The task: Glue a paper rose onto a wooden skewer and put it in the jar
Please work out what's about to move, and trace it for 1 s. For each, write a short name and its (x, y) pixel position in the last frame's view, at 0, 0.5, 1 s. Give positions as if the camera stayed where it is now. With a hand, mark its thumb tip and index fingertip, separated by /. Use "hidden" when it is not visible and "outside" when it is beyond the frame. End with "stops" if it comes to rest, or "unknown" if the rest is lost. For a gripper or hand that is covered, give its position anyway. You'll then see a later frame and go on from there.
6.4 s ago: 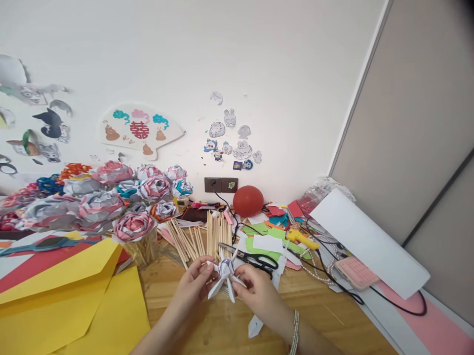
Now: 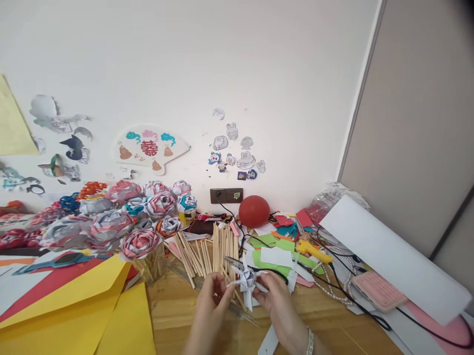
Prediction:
white paper rose: (247, 280) (234, 282) (243, 273)
left hand: (235, 283)/(228, 288) (225, 275)/(225, 278) (228, 278)/(230, 280)
right hand: (260, 273)/(259, 276) (242, 287)/(244, 301) (244, 286)/(243, 296)

